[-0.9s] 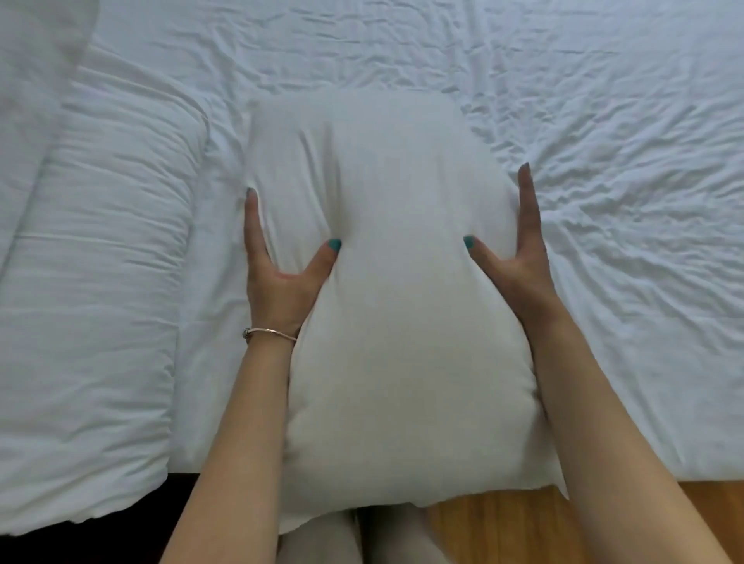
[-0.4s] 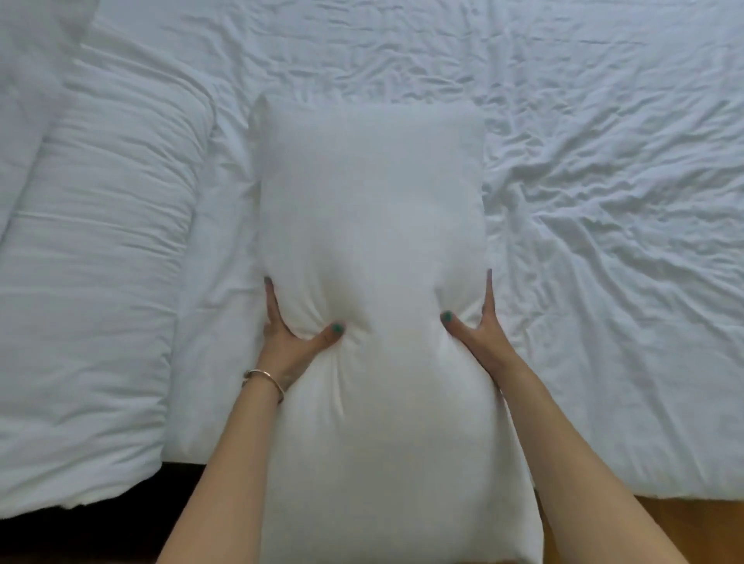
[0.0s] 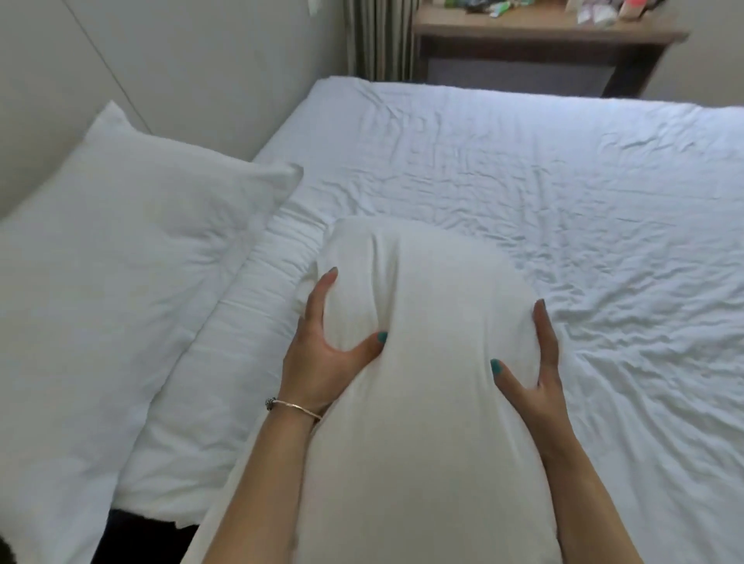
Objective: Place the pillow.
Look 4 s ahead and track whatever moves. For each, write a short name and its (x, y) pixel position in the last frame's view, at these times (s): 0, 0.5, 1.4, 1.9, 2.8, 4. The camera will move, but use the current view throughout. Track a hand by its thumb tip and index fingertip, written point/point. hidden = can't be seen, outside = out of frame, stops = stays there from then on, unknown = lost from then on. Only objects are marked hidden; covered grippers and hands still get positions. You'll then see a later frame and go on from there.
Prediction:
white pillow: (424, 401) outside outside (48, 276) stops
left hand: (387, 339)/(335, 266) outside outside (14, 223)/outside outside outside
right hand: (489, 366)/(540, 299) outside outside (42, 210)/(56, 172) outside (83, 171)/(75, 144)

